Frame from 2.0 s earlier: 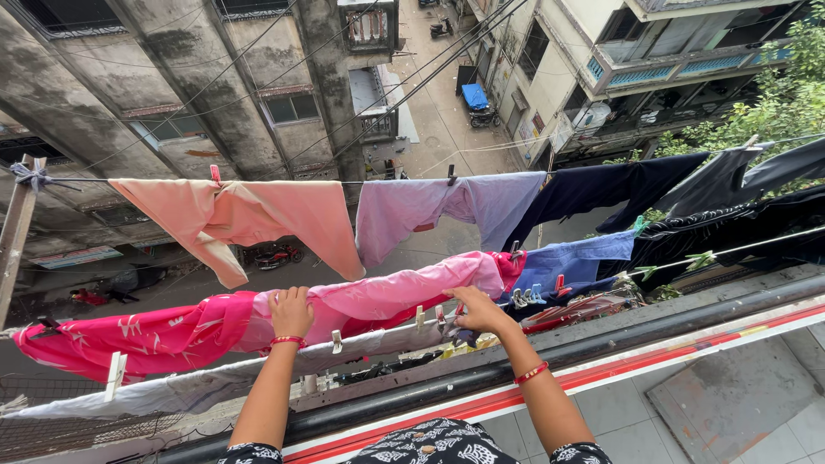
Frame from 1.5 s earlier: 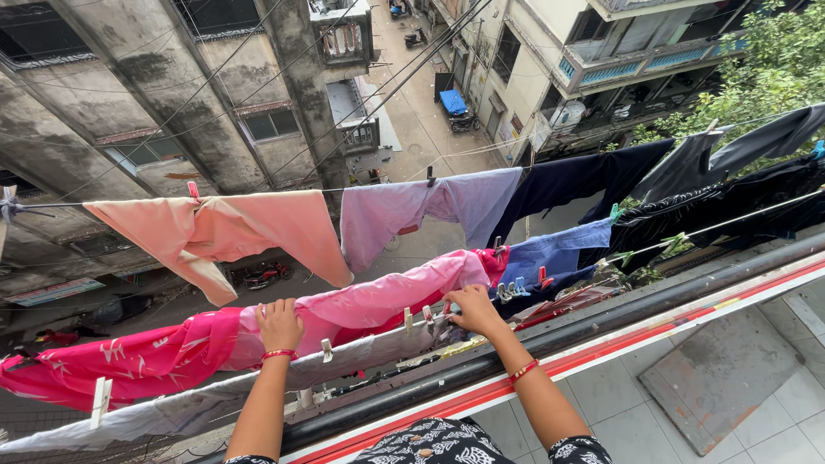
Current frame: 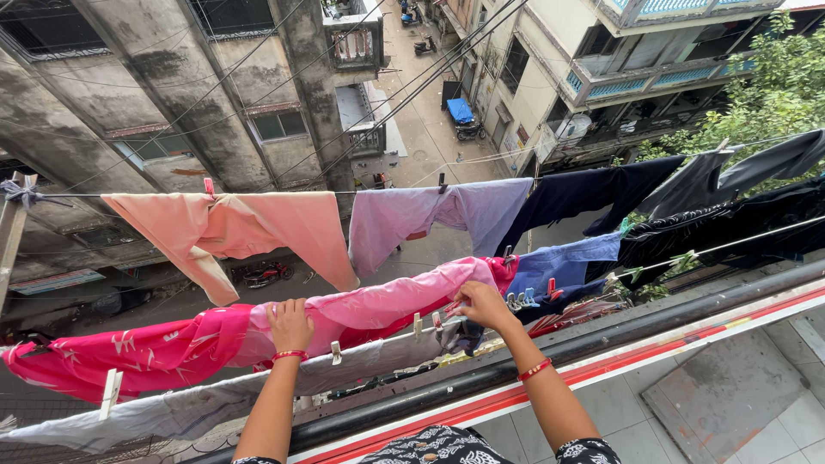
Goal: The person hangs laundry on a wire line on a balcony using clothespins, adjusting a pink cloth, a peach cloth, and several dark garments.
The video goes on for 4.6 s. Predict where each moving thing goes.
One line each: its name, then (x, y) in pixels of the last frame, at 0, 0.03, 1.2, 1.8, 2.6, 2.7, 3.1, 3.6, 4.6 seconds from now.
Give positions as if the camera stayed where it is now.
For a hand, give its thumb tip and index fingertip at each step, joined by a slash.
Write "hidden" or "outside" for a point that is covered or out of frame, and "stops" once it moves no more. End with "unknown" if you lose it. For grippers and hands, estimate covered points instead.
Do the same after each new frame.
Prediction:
peach leggings: (235, 227) (235, 227) (235, 227) (235, 227) (238, 219) (238, 219) (243, 225) (237, 214) (202, 208)
beige and red clothespin: (454, 307) (451, 299) (372, 287) (366, 266) stops
bright pink clothespin: (209, 187) (209, 187) (209, 187) (209, 187) (238, 181) (239, 182) (237, 189) (204, 263) (155, 147)
left hand: (309, 315)/(304, 299) (309, 315)/(304, 299) (318, 316)/(310, 292) (269, 276)/(264, 259) (194, 221)/(174, 209) (197, 219)/(174, 205) (226, 263)/(221, 265) (190, 230)/(211, 240) (181, 213)/(177, 197)
right hand: (458, 311)/(459, 300) (453, 306)/(455, 295) (382, 297)/(377, 260) (333, 269)/(332, 249) (260, 201)/(270, 166) (262, 205)/(271, 175) (272, 201)/(276, 193) (257, 281)/(256, 274) (242, 163)/(239, 158)

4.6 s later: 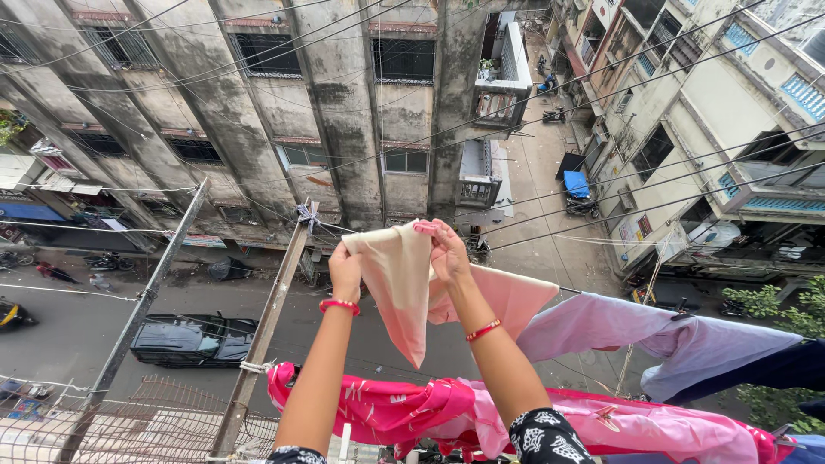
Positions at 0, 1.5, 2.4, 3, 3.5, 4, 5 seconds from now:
peach leggings: (419, 281) (450, 292) (467, 304) (443, 295) (425, 295) (422, 307) (399, 319)
bright pink clothespin: (425, 228) (398, 262) (355, 229) stops
left hand: (362, 254)/(363, 238) (343, 235)/(341, 245) (336, 234)/(331, 239) (438, 299)/(436, 303) (475, 348)/(459, 339) (489, 271)/(487, 264) (479, 291)/(476, 287)
right hand: (439, 226)/(435, 218) (397, 273)/(404, 265) (355, 258)/(364, 221) (555, 309)/(565, 305) (486, 369)/(490, 368) (529, 290)/(528, 275) (529, 305)/(532, 285)

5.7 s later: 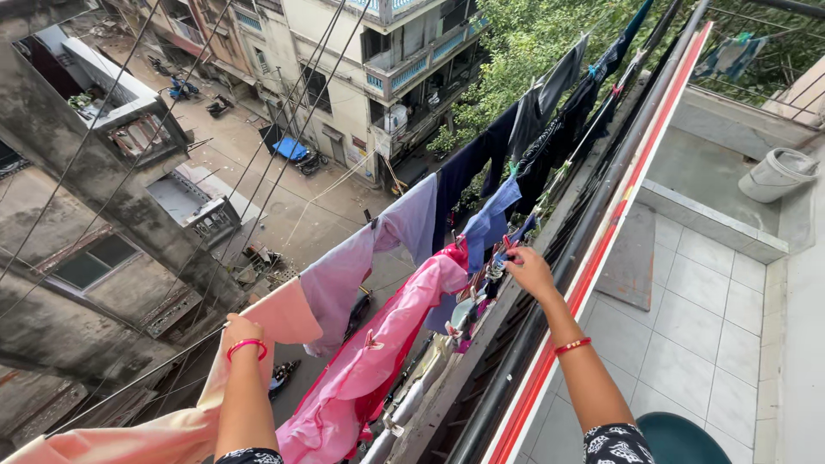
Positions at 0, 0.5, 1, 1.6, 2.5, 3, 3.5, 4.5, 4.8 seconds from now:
peach leggings: (200, 412) (189, 424) (186, 432) (185, 434) (181, 426) (127, 429) stops
grey clothespin: (503, 259) (487, 270) (489, 275) (495, 279) (257, 300) (201, 280) stops
left hand: (257, 320)/(231, 318) (250, 338)/(228, 320) (252, 339)/(230, 320) (253, 343)/(232, 321) (256, 330)/(237, 317) (212, 351)/(189, 337) (262, 330)/(257, 320) (322, 259)/(316, 256) (328, 251)/(322, 248)
right hand: (502, 262)/(508, 250) (481, 267)/(508, 263) (490, 263)/(507, 279) (503, 265)/(520, 273) (263, 298)/(268, 293) (330, 309)/(322, 265) (492, 310)/(497, 285) (506, 201)/(499, 188) (483, 159)/(476, 149)

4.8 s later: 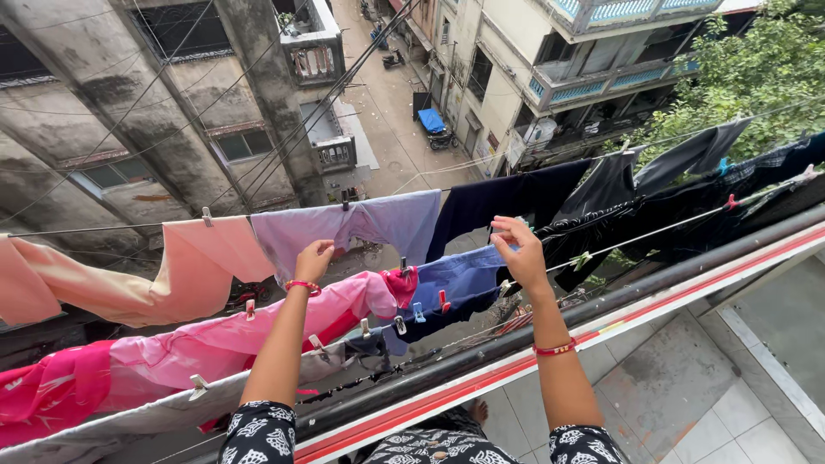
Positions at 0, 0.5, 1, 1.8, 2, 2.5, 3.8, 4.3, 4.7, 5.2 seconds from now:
lavender pants: (348, 226) (348, 226) (348, 226) (344, 230) (349, 236) (352, 221) (330, 205) (349, 244) (361, 237) (359, 237)
black clothespin: (344, 200) (344, 200) (344, 200) (345, 206) (350, 202) (343, 241) (310, 129) (303, 193) (306, 202) (290, 205)
left hand: (332, 246)/(332, 240) (288, 269)/(284, 265) (280, 259)/(267, 257) (285, 264)/(266, 261) (292, 277)/(279, 269) (306, 261)/(299, 264) (282, 194)/(277, 197) (273, 242)/(262, 241) (279, 248)/(279, 243) (284, 246)/(289, 239)
right hand: (494, 239)/(493, 225) (398, 216)/(394, 205) (347, 234)/(352, 203) (355, 234)/(358, 227) (367, 229)/(369, 225) (357, 270)/(354, 267) (334, 163)/(324, 161) (314, 217)/(314, 217) (313, 237)/(320, 228) (297, 238)/(303, 230)

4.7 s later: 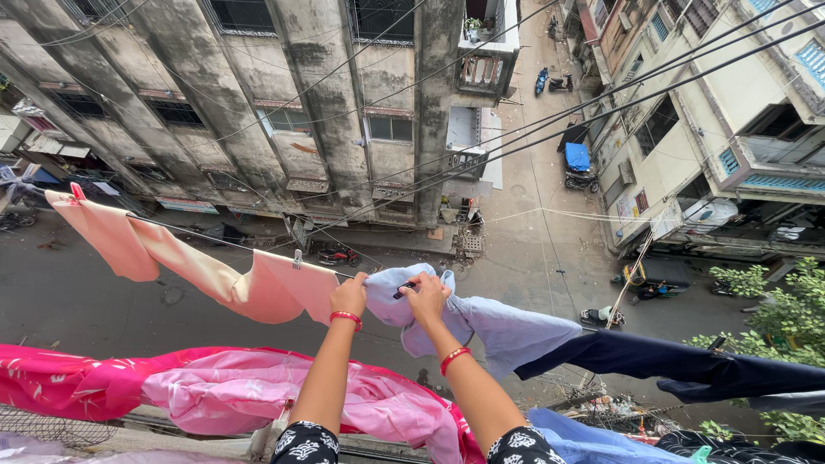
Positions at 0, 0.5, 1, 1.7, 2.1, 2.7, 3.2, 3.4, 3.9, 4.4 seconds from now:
lavender pants: (451, 322) (451, 319) (453, 322) (441, 318) (426, 326) (453, 323) (454, 313) (444, 315) (417, 318) (421, 325)
black clothespin: (405, 290) (387, 287) (379, 291) (391, 290) stops
left hand: (364, 285)/(366, 278) (369, 286)/(376, 279) (369, 292)/(371, 289) (462, 357)/(453, 332) (465, 353)/(442, 328) (501, 341)/(503, 338) (499, 316)/(497, 313) (493, 306)/(490, 304) (480, 311)/(462, 292) (471, 319)/(457, 300)
right hand: (401, 290)/(411, 283) (385, 285)/(394, 278) (377, 303)/(382, 280) (546, 349)/(555, 331) (513, 381)/(514, 373) (582, 326)/(577, 314) (565, 289)/(564, 277) (548, 307)/(549, 294) (537, 310)/(549, 299) (527, 341)/(529, 335)

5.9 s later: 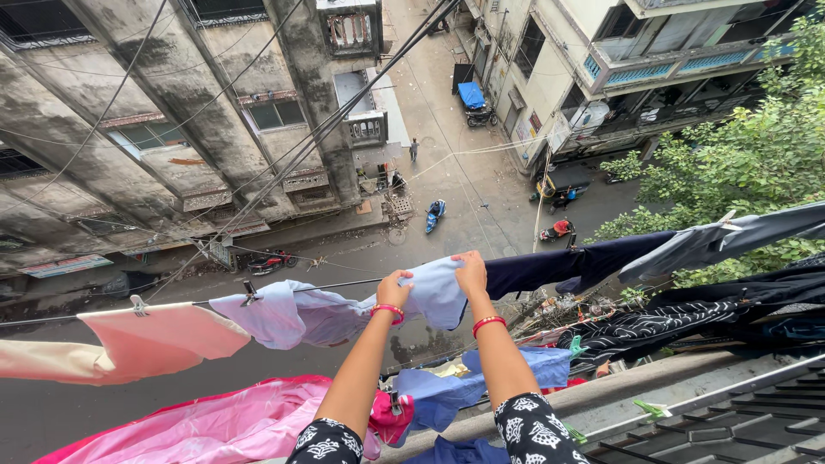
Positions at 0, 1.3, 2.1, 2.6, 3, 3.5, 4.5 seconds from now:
light blue clothespin: hidden outside outside outside (401, 459) (440, 361) (428, 268)
left hand: (412, 282)/(408, 274) (333, 350)/(326, 332) (338, 356)/(336, 341) (345, 356)/(343, 342) (358, 362)/(356, 349) (371, 353)/(370, 342) (369, 359)/(370, 349)
right hand: (458, 269)/(452, 255) (463, 300)/(473, 276) (397, 444)/(387, 403) (408, 444)/(392, 391) (404, 440)/(400, 417) (445, 354)/(450, 340) (454, 285)/(474, 266)

